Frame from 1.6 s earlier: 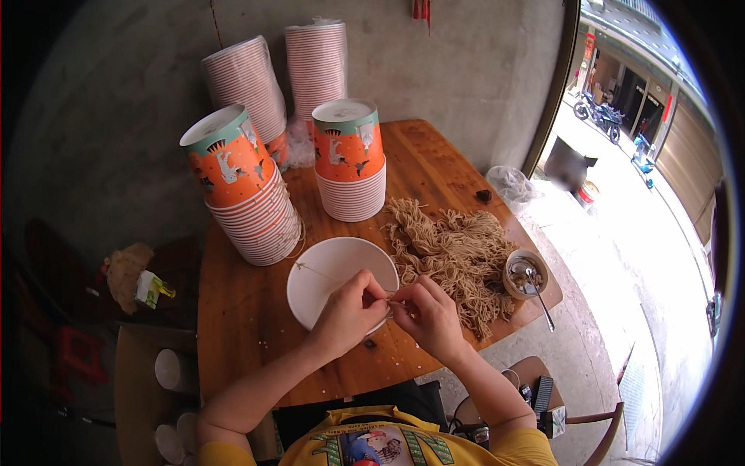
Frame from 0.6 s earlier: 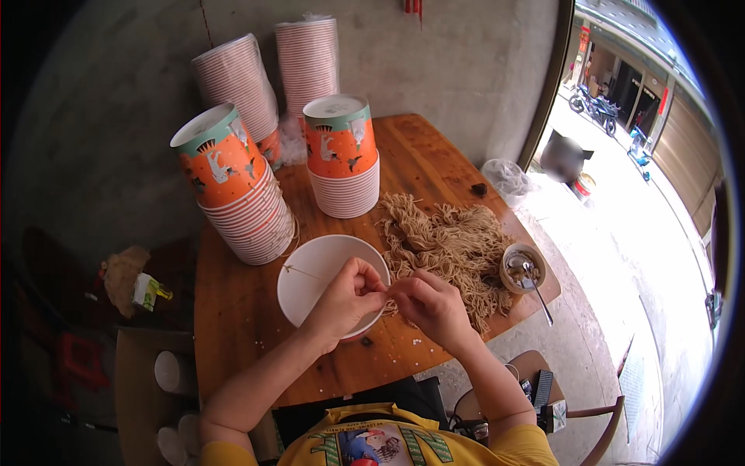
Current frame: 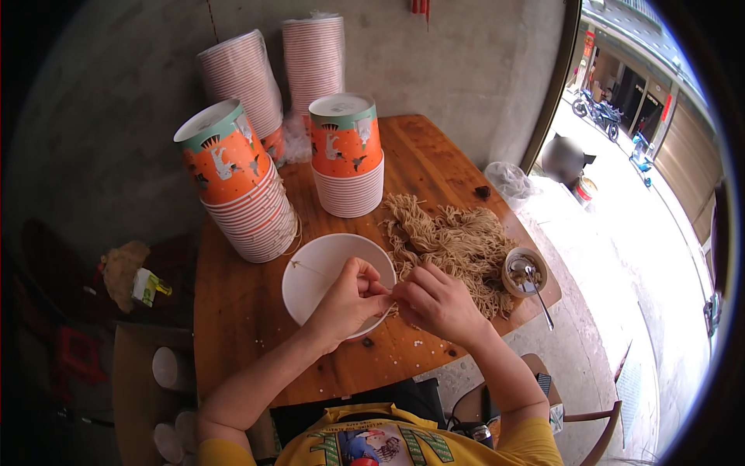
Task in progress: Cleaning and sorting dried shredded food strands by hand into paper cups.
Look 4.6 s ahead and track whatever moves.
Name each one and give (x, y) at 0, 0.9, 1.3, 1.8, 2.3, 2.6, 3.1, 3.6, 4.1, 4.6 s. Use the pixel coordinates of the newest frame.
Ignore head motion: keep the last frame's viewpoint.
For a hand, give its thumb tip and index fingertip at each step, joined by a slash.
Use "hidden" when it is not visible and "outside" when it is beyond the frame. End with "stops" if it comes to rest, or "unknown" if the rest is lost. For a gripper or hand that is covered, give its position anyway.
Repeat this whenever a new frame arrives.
orange paper bucket with teal band: (338, 284) (338, 284) (338, 284) (338, 284) (338, 284) (338, 284) (337, 291) (302, 296) (308, 293) (263, 302)
tan twine strand: (391, 294) (391, 294) (392, 293) (398, 293) (390, 295) (391, 305) (373, 283) (324, 311) (334, 278) (284, 258)
left hand: (391, 298)/(375, 280) (388, 297)/(373, 282) (389, 303)/(380, 287) (383, 301)/(383, 295) (385, 301)/(379, 287) (375, 302)/(372, 290) (340, 349)/(333, 340) (327, 331)/(317, 322) (320, 341)/(314, 341) (227, 256)/(226, 249)
right hand: (405, 302)/(398, 292) (400, 300)/(402, 292) (402, 294)/(403, 291) (409, 296)/(410, 294) (400, 304)/(403, 295) (407, 310)/(407, 303) (394, 299)/(389, 290) (334, 315)/(327, 306) (368, 287)/(353, 275) (339, 362)/(314, 306)

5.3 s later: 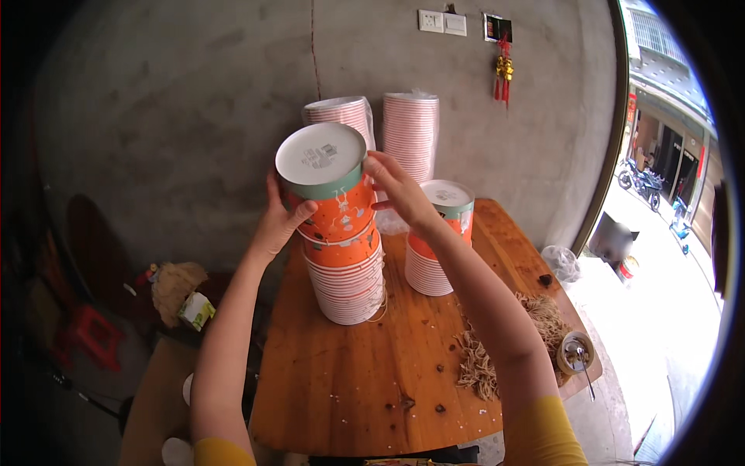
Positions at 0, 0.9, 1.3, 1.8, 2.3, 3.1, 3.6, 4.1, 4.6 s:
orange paper bucket with teal band: (329, 190) (338, 215) stops
orange paper bucket with teal band: (443, 219) (442, 223) (442, 208) (448, 268) (393, 341) (405, 343) (405, 343) (407, 343) (407, 337)
tan twine strand: hidden hidden hidden hidden hidden (482, 378) (440, 426) (429, 396) (420, 376)
left hand: (309, 204)/(279, 159) (298, 282)/(286, 266) (329, 319)/(325, 305) (430, 341)/(422, 304) (408, 380)/(411, 369) (407, 411)/(414, 389) (345, 434)/(340, 429) (407, 381)/(415, 365) (411, 376)/(423, 361)
right hand: (372, 158)/(369, 155) (422, 210)/(434, 184) (430, 189)/(434, 177) (513, 259)/(500, 242) (491, 358)/(494, 356) (428, 396)/(432, 386) (356, 435)/(351, 432) (431, 389)/(438, 388) (420, 374)/(431, 370)

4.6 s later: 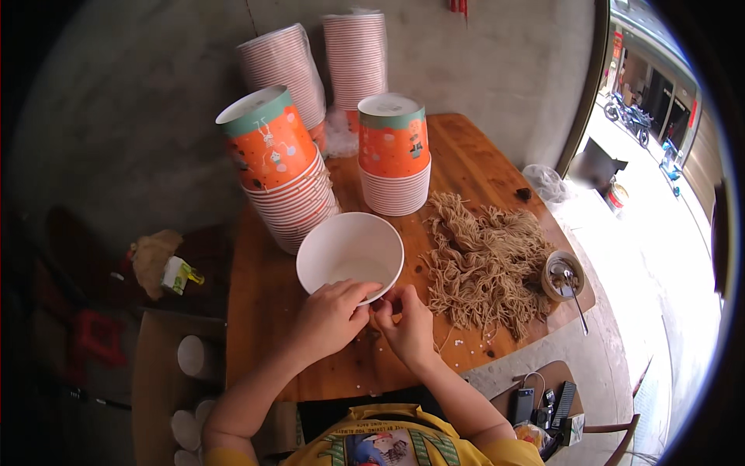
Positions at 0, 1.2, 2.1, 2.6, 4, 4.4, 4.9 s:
tan twine strand: (378, 304) (380, 287) (393, 261) (397, 272) (409, 274) (398, 282) (392, 286)
left hand: (365, 305)/(376, 286) (368, 256)/(368, 266) (393, 281)/(402, 278) (394, 274)/(403, 281) (387, 284)/(390, 273) (386, 285)/(390, 267) (385, 289)/(386, 280)
right hand: (378, 302)/(391, 297) (388, 310)/(395, 308) (399, 246)/(385, 249) (396, 288)/(402, 280) (422, 281)/(425, 260) (395, 286)/(401, 281) (395, 290)/(404, 287)

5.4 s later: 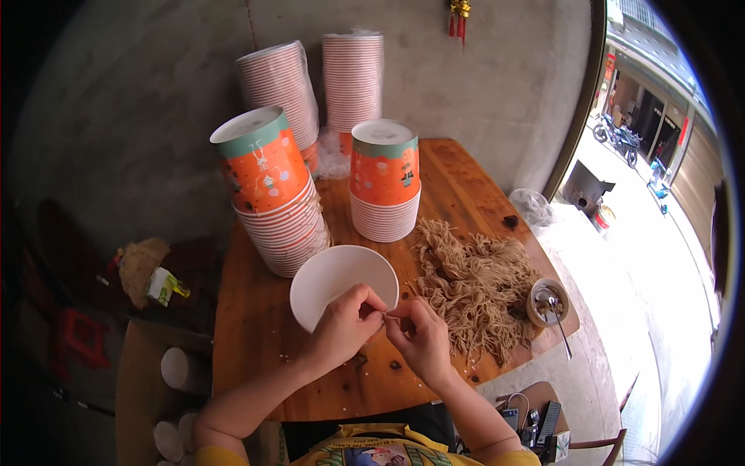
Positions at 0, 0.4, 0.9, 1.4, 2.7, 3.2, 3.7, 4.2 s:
orange paper bucket with teal band: (343, 295) (343, 295) (343, 295) (343, 295) (343, 295) (343, 295) (369, 308) (360, 302)
tan twine strand: (385, 315) (391, 315) (400, 316) (396, 311) (391, 315) (392, 320) (363, 334) (354, 314)
left hand: (378, 315)/(376, 308) (387, 314)/(381, 292) (388, 316)/(383, 294) (388, 316)/(385, 294) (387, 315)/(384, 298) (382, 315)/(376, 304) (350, 359)/(347, 350) (342, 335)/(337, 336)
right hand: (389, 319)/(396, 317) (397, 314)/(399, 317) (397, 320)/(406, 311) (400, 317)/(402, 309) (394, 323)/(395, 311) (408, 328)/(412, 323) (378, 320)/(377, 311) (363, 301)/(370, 297)

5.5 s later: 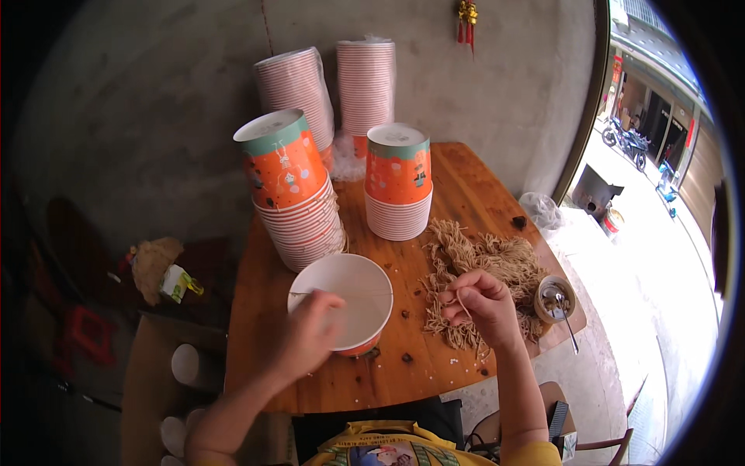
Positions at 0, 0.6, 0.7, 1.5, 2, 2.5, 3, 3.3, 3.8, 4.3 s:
orange paper bucket with teal band: (341, 305) (355, 310) stops
tan twine strand: (403, 297) (384, 290) (383, 295) (398, 314) (375, 324) (382, 315) (388, 314) (390, 312) (384, 314) (388, 324)
left hand: (336, 320)/(338, 308) (341, 323)/(347, 306) (340, 321)/(348, 303) (349, 330)/(360, 314) (352, 325)/(359, 311) (354, 325)/(362, 311) (354, 329)/(362, 314) (357, 330)/(367, 311) (361, 336)/(376, 311) (375, 335)/(386, 325)
right hand: (462, 289)/(454, 286) (426, 276)/(421, 278) (412, 286)/(407, 287) (387, 325)/(391, 315) (378, 343)/(379, 334) (380, 326)/(384, 321) (387, 322)/(394, 318) (386, 322)/(393, 321) (380, 330)/(389, 323) (387, 336)/(396, 329)

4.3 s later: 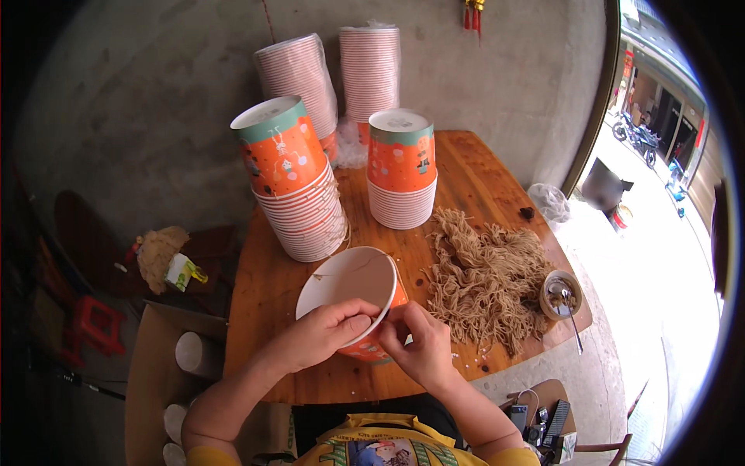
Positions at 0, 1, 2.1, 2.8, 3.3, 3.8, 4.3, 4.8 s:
orange paper bucket with teal band: (353, 304) (378, 299) stops
tan twine strand: (385, 315) (427, 299) (413, 298) (423, 299) (424, 313) (423, 319) (422, 314) (415, 305)
left hand: (371, 326)/(383, 315) (422, 293)/(428, 297) (415, 313)/(415, 313) (421, 314)/(423, 317) (419, 317)/(418, 312) (418, 312)/(419, 310) (421, 312)/(421, 306) (422, 318)/(414, 302)
right hand: (384, 327)/(393, 321) (437, 296)/(432, 285) (429, 305)/(420, 296) (441, 303)/(437, 285) (431, 324)/(434, 315) (431, 320)/(435, 315) (431, 326)/(430, 314) (432, 316)/(424, 306)

